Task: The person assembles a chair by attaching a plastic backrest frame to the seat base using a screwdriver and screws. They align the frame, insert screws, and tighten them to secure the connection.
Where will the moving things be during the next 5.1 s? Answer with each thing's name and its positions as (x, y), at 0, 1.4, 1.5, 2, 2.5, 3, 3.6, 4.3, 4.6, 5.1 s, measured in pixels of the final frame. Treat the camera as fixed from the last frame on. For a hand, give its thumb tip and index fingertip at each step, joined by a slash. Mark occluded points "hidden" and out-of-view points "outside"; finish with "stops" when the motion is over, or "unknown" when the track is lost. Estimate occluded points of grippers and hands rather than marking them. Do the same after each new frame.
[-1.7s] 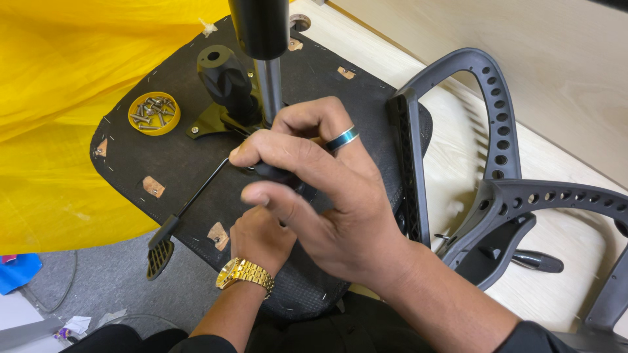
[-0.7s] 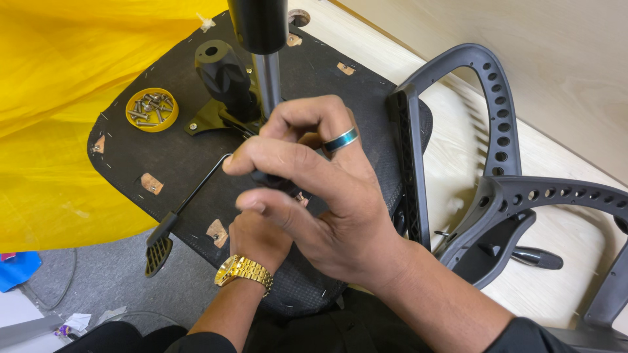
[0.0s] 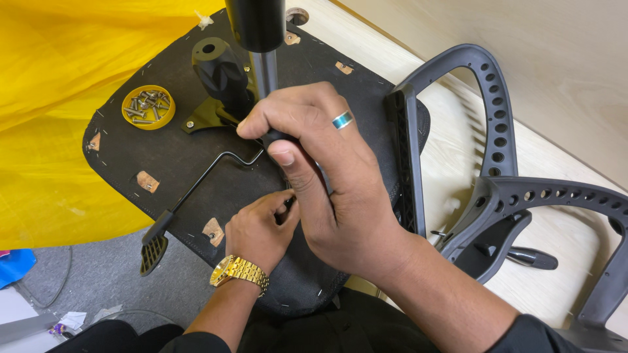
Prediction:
long screwdriver with black handle: (279, 140) (268, 149) (280, 152) (284, 161) (299, 150) (280, 161) (273, 175) (273, 158) (268, 151) (278, 156)
left hand: (299, 206)/(291, 198) (298, 202)/(285, 203) (298, 204)/(281, 205) (295, 212)/(278, 216) (298, 201)/(289, 198) (293, 213)/(276, 220) (294, 211)/(280, 212) (296, 214)/(286, 205) stops
right hand: (267, 149)/(250, 128) (264, 156)/(244, 133) (261, 162)/(249, 137) (258, 180)/(251, 144) (275, 159)/(278, 127) (256, 178)/(252, 141) (235, 176)/(225, 150) (244, 175)/(237, 131) (258, 160)/(241, 130) (256, 164)/(247, 141)

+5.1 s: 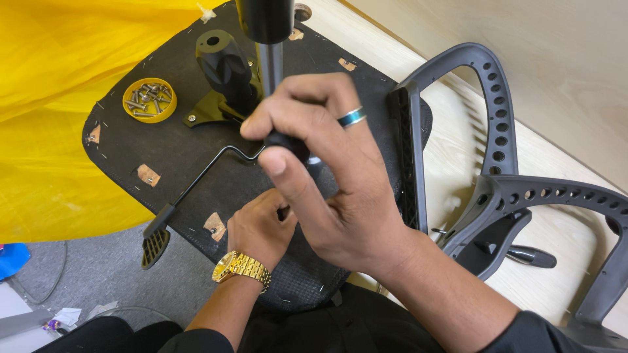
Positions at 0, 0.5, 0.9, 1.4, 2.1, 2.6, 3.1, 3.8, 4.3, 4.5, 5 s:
long screwdriver with black handle: (287, 147) (279, 167) (305, 142) (304, 152) (292, 152) (291, 154) (309, 143) (301, 140) (297, 149) (290, 140) (287, 131)
left hand: (298, 206)/(284, 205) (294, 212)/(282, 208) (300, 200)/(292, 194) (296, 202)/(286, 202) (297, 201)/(290, 193) (297, 201)/(285, 205) (299, 198)/(293, 186) (301, 198)/(294, 187) (299, 202)/(288, 198) (298, 201)/(292, 191) (300, 200)/(290, 202)
right hand: (265, 154)/(256, 132) (253, 181)/(251, 155) (276, 154)/(281, 128) (274, 178)/(278, 130) (276, 163)/(256, 129) (270, 171)/(255, 123) (285, 154)/(281, 122) (291, 148)/(274, 131) (275, 157)/(268, 135) (272, 156)/(266, 107) (277, 139)/(261, 101)

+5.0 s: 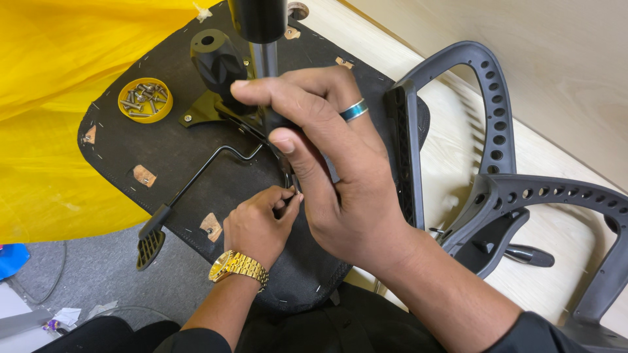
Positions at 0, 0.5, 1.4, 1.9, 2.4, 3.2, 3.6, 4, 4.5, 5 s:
long screwdriver with black handle: (283, 129) (278, 136) (291, 125) (283, 130) (269, 142) (279, 159) (373, 130) (335, 138) (307, 164) (324, 182)
left hand: (299, 200)/(289, 202) (298, 200)/(291, 191) (297, 200)/(290, 188) (298, 197)/(288, 196) (297, 201)/(287, 196) (288, 211)/(274, 212) (302, 198)/(291, 194) (300, 198)/(296, 187) (298, 203)/(296, 188) (302, 202)/(294, 194)
right hand: (273, 138)/(256, 100) (268, 145)/(257, 115) (281, 136)/(275, 107) (271, 139)/(259, 119) (258, 152)/(244, 132) (246, 193)/(249, 132) (395, 89)/(389, 39) (315, 122)/(309, 111) (289, 160)/(293, 153) (306, 188)/(311, 177)

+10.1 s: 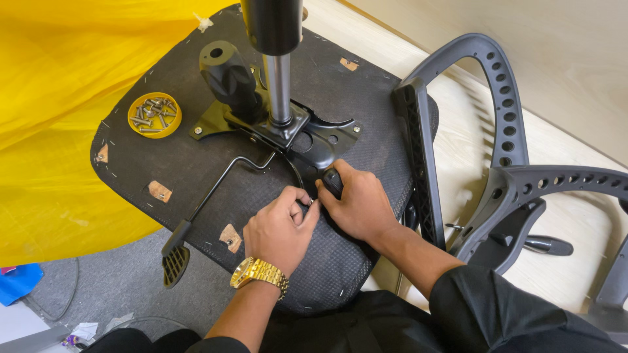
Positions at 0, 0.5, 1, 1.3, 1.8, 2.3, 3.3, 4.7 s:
long screwdriver with black handle: (334, 183) (334, 183) (329, 191) (334, 186) (321, 204) (317, 229) (366, 255) (263, 267)
small silver screw: (312, 202) (310, 202) (308, 202) (307, 202) (297, 210) hidden hidden hidden
left hand: (317, 206)/(305, 206) (318, 205)/(305, 213) (308, 197)/(305, 219) (307, 207)/(303, 210) (295, 214)/(297, 211) (287, 234)/(294, 231) (332, 250)/(335, 250) (169, 234)/(184, 233)
right hand: (318, 184)/(331, 181) (319, 184)/(333, 181) (319, 196)/(325, 181) (320, 191)/(333, 187) (300, 213)/(315, 213) (291, 232)/(302, 240) (339, 260)/(343, 263) (235, 270)/(246, 268)

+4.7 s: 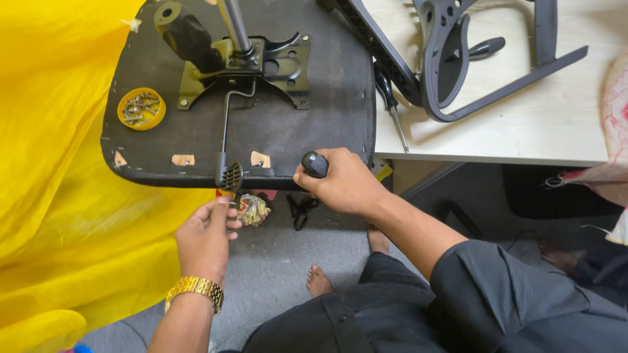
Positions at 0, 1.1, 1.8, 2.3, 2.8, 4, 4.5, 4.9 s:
long screwdriver with black handle: (316, 166) (307, 151) (339, 188) (342, 181) (346, 181) (190, 125) (195, 122) (194, 120)
small silver screw: hidden hidden (194, 153) (153, 136) (154, 126) (162, 126) hidden hidden
left hand: (224, 201)/(233, 200) (202, 163)/(211, 164) (199, 158)/(195, 155) (159, 140)/(148, 138) (158, 133)/(148, 131) (163, 132)/(160, 127) (163, 133)/(138, 121) (192, 151)/(176, 137)
right hand: (297, 177)/(303, 179) (292, 164)/(301, 167) (289, 153)/(298, 161) (294, 148)/(304, 160) (295, 149)/(311, 165) (183, 140)/(194, 133) (188, 139)/(204, 136) (186, 136)/(201, 133)

